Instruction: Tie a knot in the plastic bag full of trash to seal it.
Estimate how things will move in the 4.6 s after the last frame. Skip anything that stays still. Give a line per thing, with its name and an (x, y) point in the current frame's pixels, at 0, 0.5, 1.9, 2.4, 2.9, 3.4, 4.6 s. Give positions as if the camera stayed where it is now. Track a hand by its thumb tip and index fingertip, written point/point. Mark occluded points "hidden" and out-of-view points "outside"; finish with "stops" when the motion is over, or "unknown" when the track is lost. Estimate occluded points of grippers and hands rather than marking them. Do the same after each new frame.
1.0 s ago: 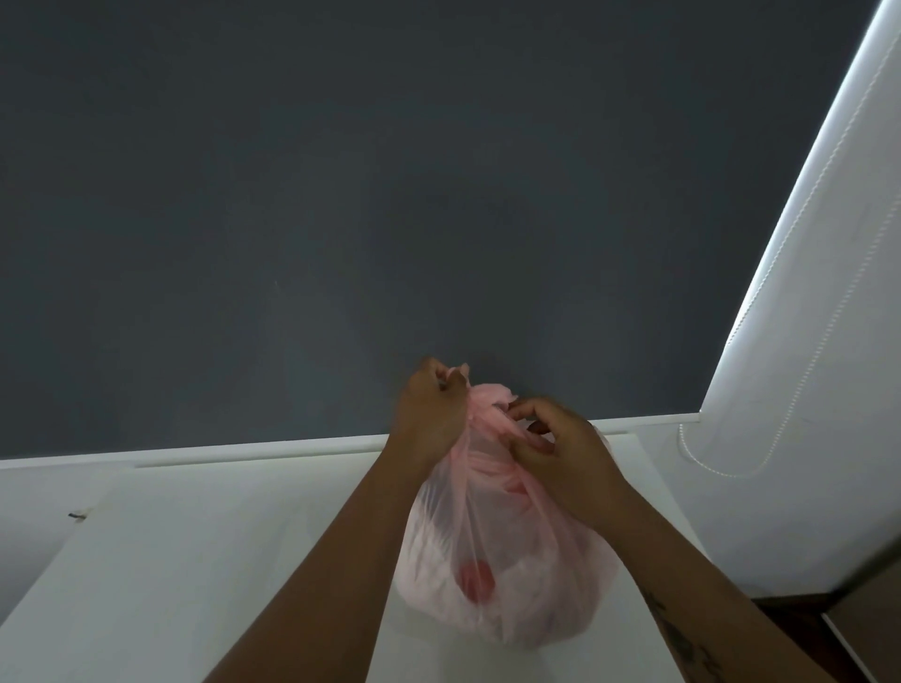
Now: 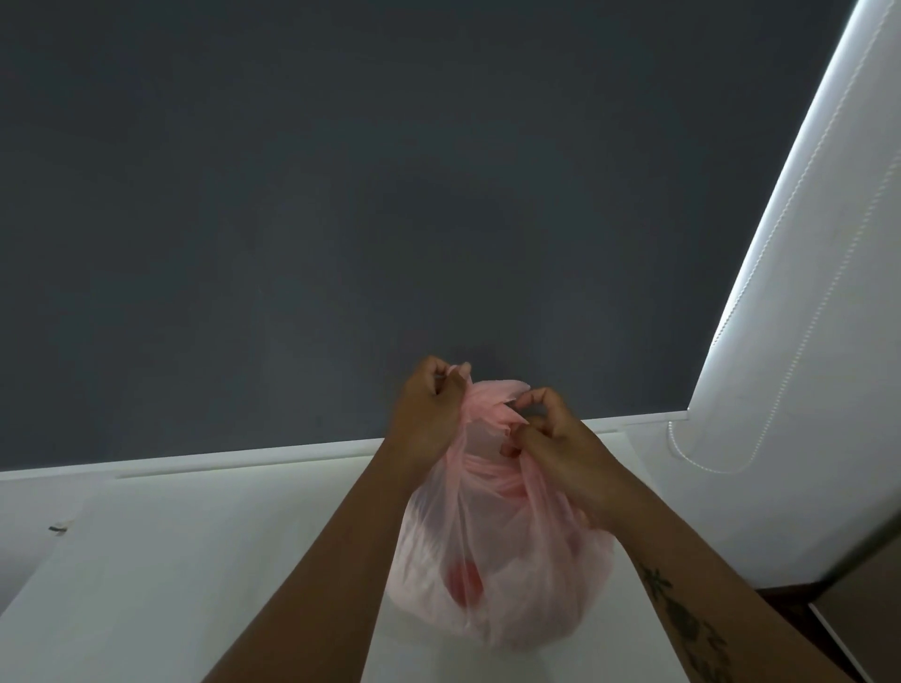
pink plastic trash bag: (498, 535) (499, 537) (494, 537) (489, 531) (480, 497) (462, 548) outside
left hand: (461, 359)/(457, 384) (460, 362)/(455, 388) (461, 378)/(457, 399) (449, 371)/(448, 399) (359, 378)/(360, 391) (396, 403)/(364, 377) outside
right hand: (509, 416)/(511, 403) (504, 422)/(498, 412) (484, 433)/(485, 400) (545, 394)/(530, 400) (592, 378)/(588, 376) (415, 513)/(441, 405) outside

